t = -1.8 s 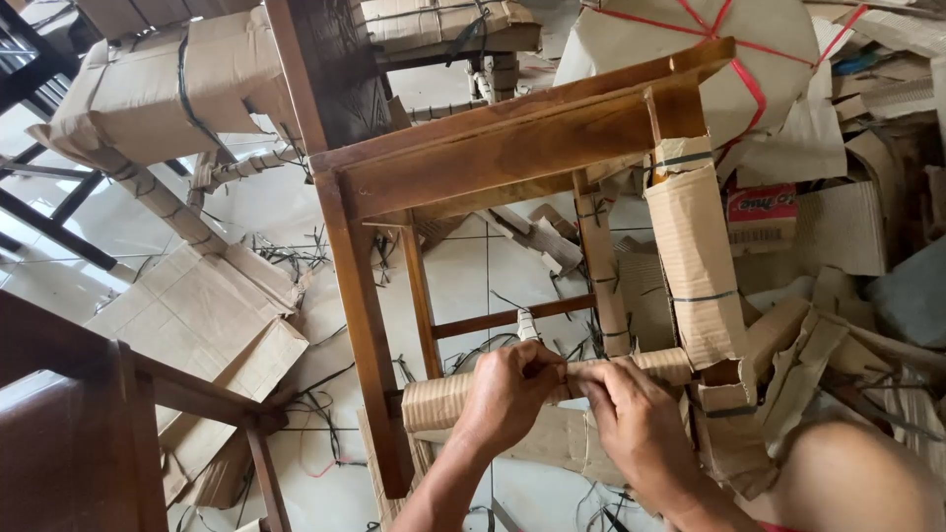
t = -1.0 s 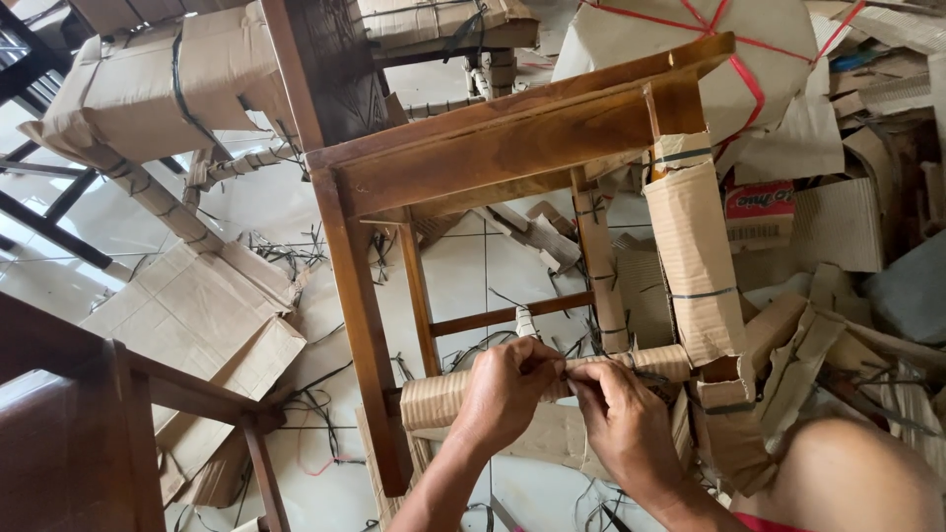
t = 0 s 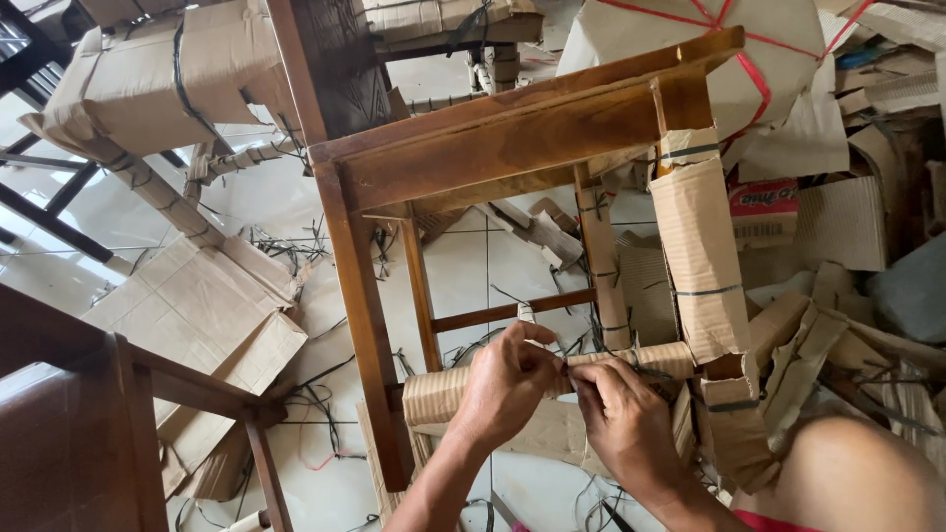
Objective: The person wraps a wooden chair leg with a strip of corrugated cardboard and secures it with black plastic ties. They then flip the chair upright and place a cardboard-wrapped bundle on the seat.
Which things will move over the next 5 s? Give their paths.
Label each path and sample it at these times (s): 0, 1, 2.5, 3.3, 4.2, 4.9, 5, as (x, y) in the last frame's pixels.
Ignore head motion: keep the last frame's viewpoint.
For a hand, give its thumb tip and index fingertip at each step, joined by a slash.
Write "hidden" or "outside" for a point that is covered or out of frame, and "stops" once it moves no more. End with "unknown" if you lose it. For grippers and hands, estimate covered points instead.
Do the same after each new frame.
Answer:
left hand: (542, 364)/(555, 343) (557, 379)/(556, 345) (561, 377)/(553, 346) (566, 377)/(568, 356) (555, 368)/(569, 362) (537, 390)/(537, 397) (522, 367)/(531, 369)
right hand: (574, 381)/(571, 371) (574, 375)/(578, 358) (579, 383)/(577, 363) (584, 374)/(586, 364) (620, 376)/(605, 363) (598, 393)/(600, 382) (578, 413)/(569, 416)

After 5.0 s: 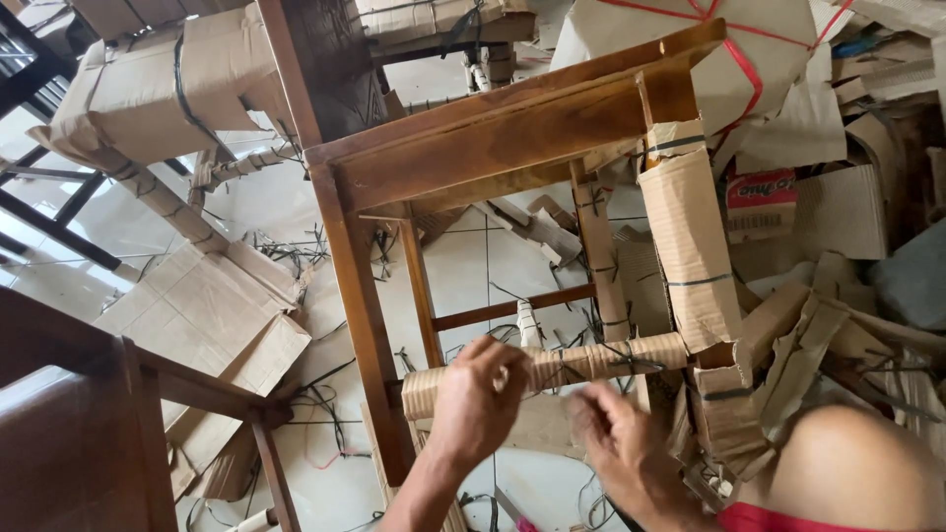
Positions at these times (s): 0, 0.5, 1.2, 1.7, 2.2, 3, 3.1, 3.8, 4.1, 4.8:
black plastic tie: (560, 368) (574, 383) (563, 376) (573, 377) (566, 376) (561, 371) (562, 373) (568, 373) stops
left hand: (518, 362)/(527, 364) (568, 373)/(579, 357) (551, 342)/(560, 337) (560, 341)/(559, 335) (533, 367)/(548, 355) (546, 350)/(538, 362) (546, 357)/(541, 371) (564, 368)/(571, 379) (564, 373)/(573, 379) (559, 371)/(563, 375)
right hand: (573, 407)/(566, 410) (532, 413)/(531, 400) (564, 410)/(560, 428) (594, 418)/(586, 434) (607, 427)/(578, 388) (583, 411)/(589, 414) (575, 410)/(563, 393) (596, 384)/(579, 383) (575, 347)/(574, 344) (592, 369)/(592, 352)

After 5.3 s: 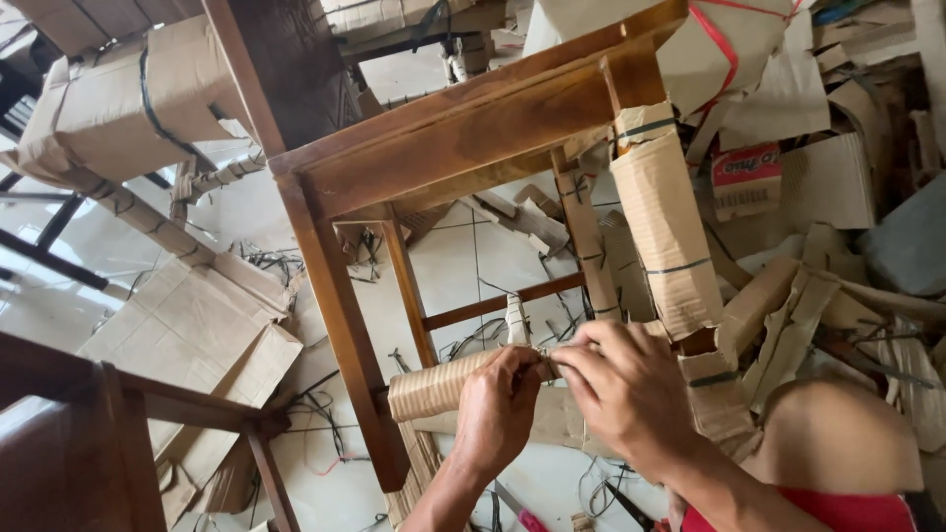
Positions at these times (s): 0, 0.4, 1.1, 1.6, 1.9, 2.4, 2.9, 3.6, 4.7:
left hand: (537, 367)/(542, 366) (535, 365)/(540, 366) (541, 363)/(540, 367) (541, 359)/(526, 372) (540, 355)/(543, 350) (541, 358)/(539, 349) (542, 358)/(528, 351) (542, 352)/(545, 343) (531, 355)/(536, 333)
right hand: (564, 367)/(564, 346) (555, 364)/(555, 352) (554, 361)/(559, 350) (557, 362)/(558, 358) (552, 360)/(560, 354) (557, 359)/(559, 345) (552, 359)/(556, 351) (557, 357)/(555, 343) (571, 385)/(557, 391)

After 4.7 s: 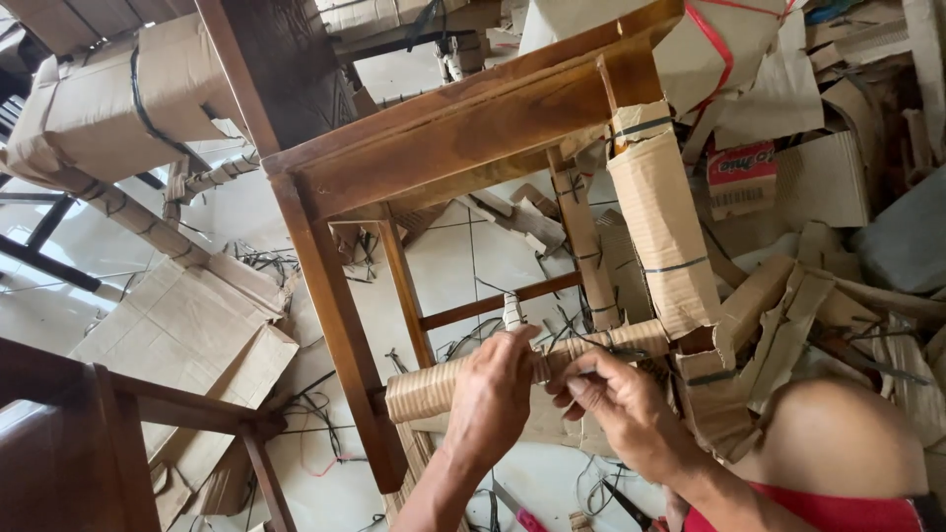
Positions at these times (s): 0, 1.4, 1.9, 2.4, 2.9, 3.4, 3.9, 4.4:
black plastic tie: (542, 366) (545, 357) (550, 355) (551, 349) (555, 350) (557, 348) (553, 347) (547, 355)
left hand: (529, 354)/(533, 332) (528, 364)/(533, 364) (529, 335)/(531, 339) (532, 323)/(534, 336) (545, 342)/(546, 347) (547, 352)/(551, 364) (536, 348)/(548, 353) (540, 344)/(544, 353)
right hand: (570, 384)/(555, 390) (567, 332)/(559, 334) (583, 350)/(568, 365) (602, 363)/(575, 381) (567, 356)/(569, 359) (566, 345)/(562, 340) (567, 357)/(560, 332) (555, 375)/(546, 364)

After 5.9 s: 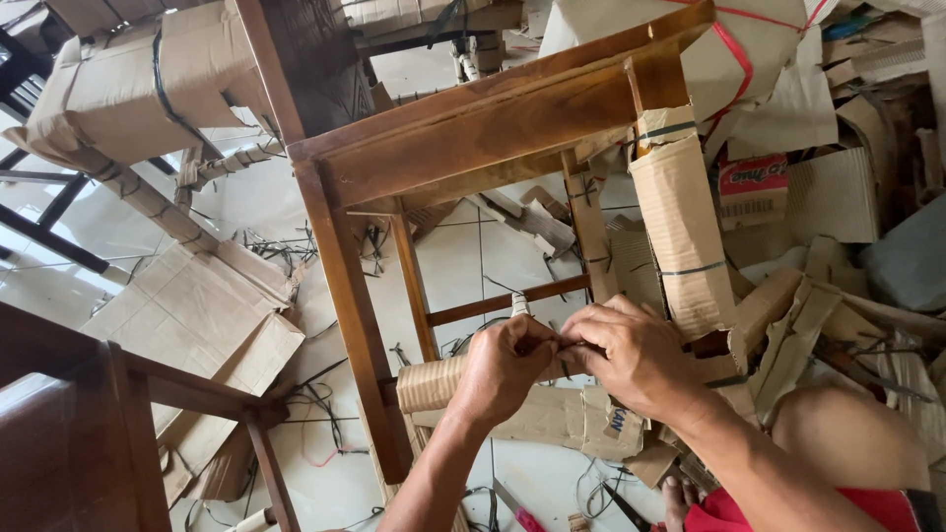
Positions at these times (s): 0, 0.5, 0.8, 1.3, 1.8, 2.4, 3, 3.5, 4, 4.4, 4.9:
left hand: (550, 350)/(557, 339) (546, 342)/(552, 336) (546, 340)/(553, 338) (544, 353)/(554, 343) (546, 350)/(550, 344) (544, 351)/(547, 348) (544, 342)/(547, 344) (534, 340)/(542, 345) (526, 333)/(534, 334) (538, 326)/(537, 332) (550, 356)/(531, 310)
right hand: (569, 348)/(570, 352) (567, 346)/(568, 345) (564, 346)/(570, 348) (561, 343)/(566, 348) (569, 342)/(571, 349) (559, 351)/(555, 331) (567, 355)/(568, 355) (589, 383)/(578, 389) (594, 385)/(587, 396) (600, 363)/(597, 365) (599, 366)/(591, 358)

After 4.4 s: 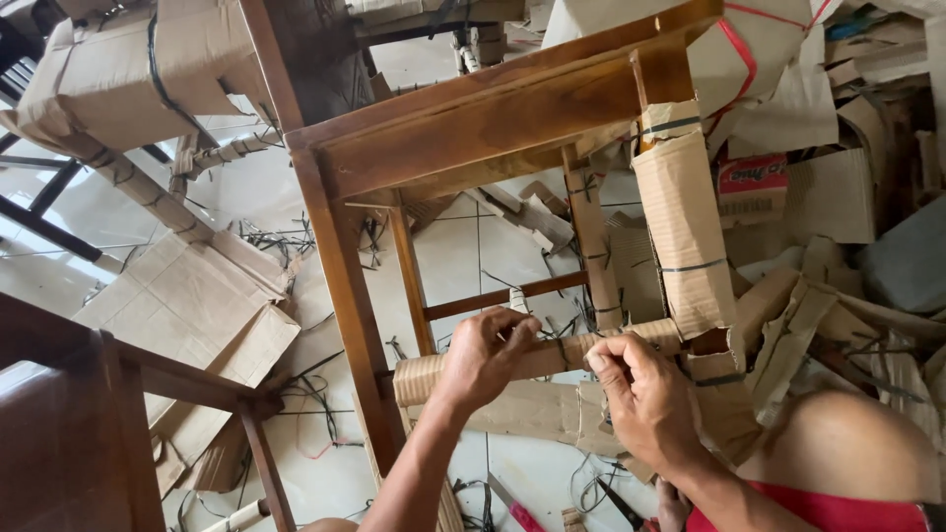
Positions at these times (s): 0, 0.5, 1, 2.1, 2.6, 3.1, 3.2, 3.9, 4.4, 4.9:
black plastic tie: hidden hidden hidden hidden hidden hidden hidden outside (471, 530) (458, 443)
left hand: (538, 320)/(536, 327) (549, 351)/(531, 304) (573, 350)/(548, 310) (534, 358)/(547, 344) (370, 364)/(377, 352) (189, 465)/(198, 446) outside/(79, 519) outside outside outside
right hand: (599, 358)/(596, 361) (598, 362)/(590, 353) (568, 412)/(560, 403) (567, 417)/(568, 429) (540, 475)/(546, 479) outside outside outside (463, 512)/(470, 521) (461, 447)/(467, 452)

